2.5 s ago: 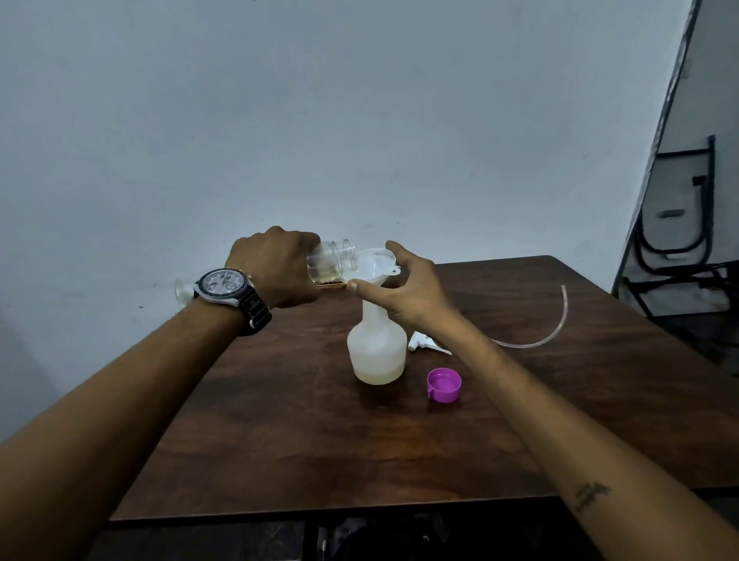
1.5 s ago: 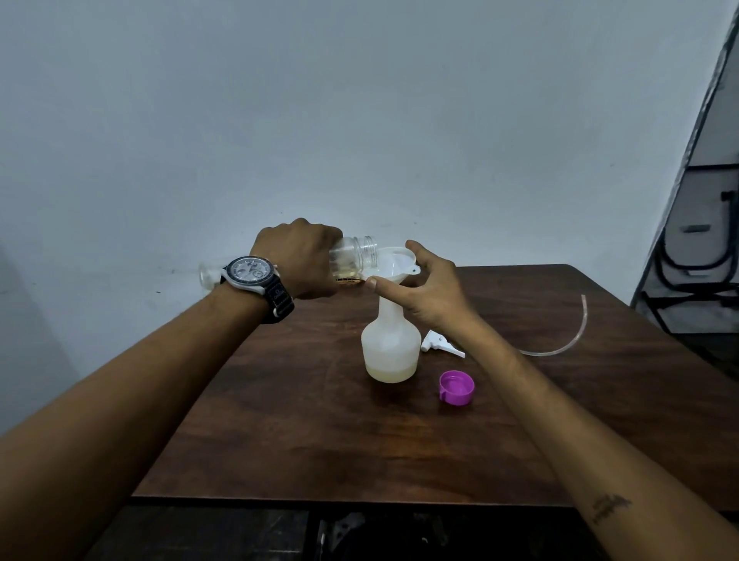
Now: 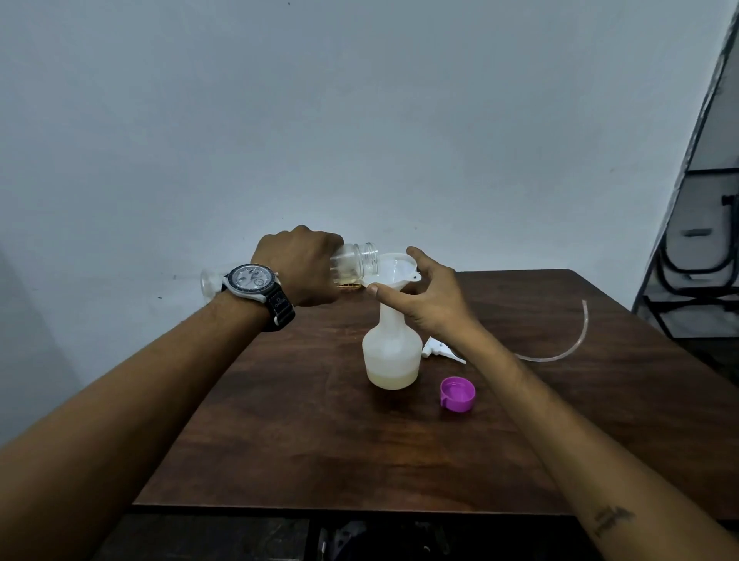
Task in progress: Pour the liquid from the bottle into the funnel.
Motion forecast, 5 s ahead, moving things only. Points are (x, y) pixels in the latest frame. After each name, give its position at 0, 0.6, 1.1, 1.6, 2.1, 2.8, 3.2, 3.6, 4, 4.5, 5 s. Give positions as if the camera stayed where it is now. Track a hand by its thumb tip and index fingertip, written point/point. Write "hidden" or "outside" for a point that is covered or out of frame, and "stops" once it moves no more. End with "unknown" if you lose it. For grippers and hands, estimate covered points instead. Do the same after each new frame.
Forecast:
right hand: (365, 289)/(407, 248) (366, 290)/(404, 250) (366, 289)/(404, 251) (364, 286)/(399, 256) (364, 286)/(397, 262) (364, 289)/(401, 251) (366, 287)/(398, 258) (368, 291)/(407, 250) (370, 290)/(407, 249) (364, 285)/(400, 254) (362, 287)/(399, 257)

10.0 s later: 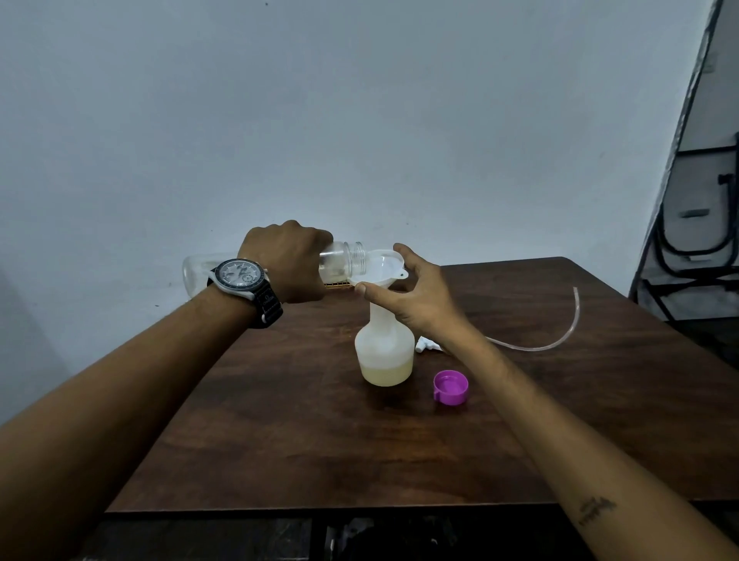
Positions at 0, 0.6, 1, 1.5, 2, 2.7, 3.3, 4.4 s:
clear plastic bottle: (276, 265) (276, 261) (278, 258) (283, 244) (293, 226) (314, 208) (313, 207) (300, 219)
left hand: (317, 272)/(318, 252) (316, 267)/(319, 249) (313, 264)/(318, 250) (314, 255)/(326, 244) (316, 238)/(334, 236) (336, 214)/(351, 228) (336, 222)/(347, 234) (327, 220)/(351, 231)
right hand: (350, 287)/(389, 247) (351, 287)/(388, 249) (355, 289)/(391, 249) (365, 292)/(392, 253) (355, 288)/(390, 248) stops

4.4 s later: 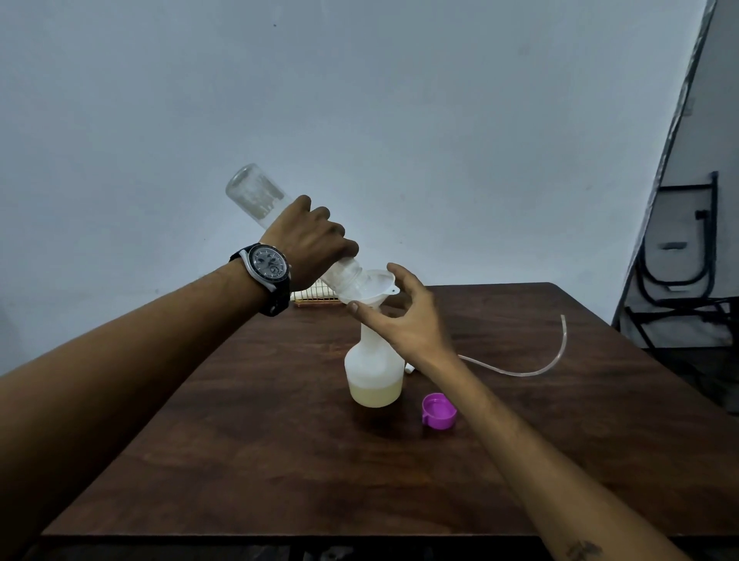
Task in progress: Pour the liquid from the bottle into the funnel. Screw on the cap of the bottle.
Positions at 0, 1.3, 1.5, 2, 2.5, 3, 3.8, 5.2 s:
clear plastic bottle: (297, 236) (273, 296) (273, 315) (291, 322) (280, 330) (282, 334) (292, 331) (293, 332)
purple bottle cap: (439, 411) (434, 405) (437, 410) (384, 220) (311, 248) (314, 256) stops
left hand: (324, 238)/(348, 250) (324, 290)/(300, 272) (332, 297)/(303, 286) (349, 297)/(324, 281) (328, 317)/(310, 298) (334, 322)/(316, 309) (343, 315)/(331, 296) (346, 317)/(329, 302)
right hand: (348, 305)/(386, 263) (414, 421)/(414, 382) (413, 428)/(429, 391) (347, 273)/(379, 192) (319, 279)/(301, 223) (326, 273)/(307, 242) (328, 257)/(321, 220) (316, 259)/(311, 230)

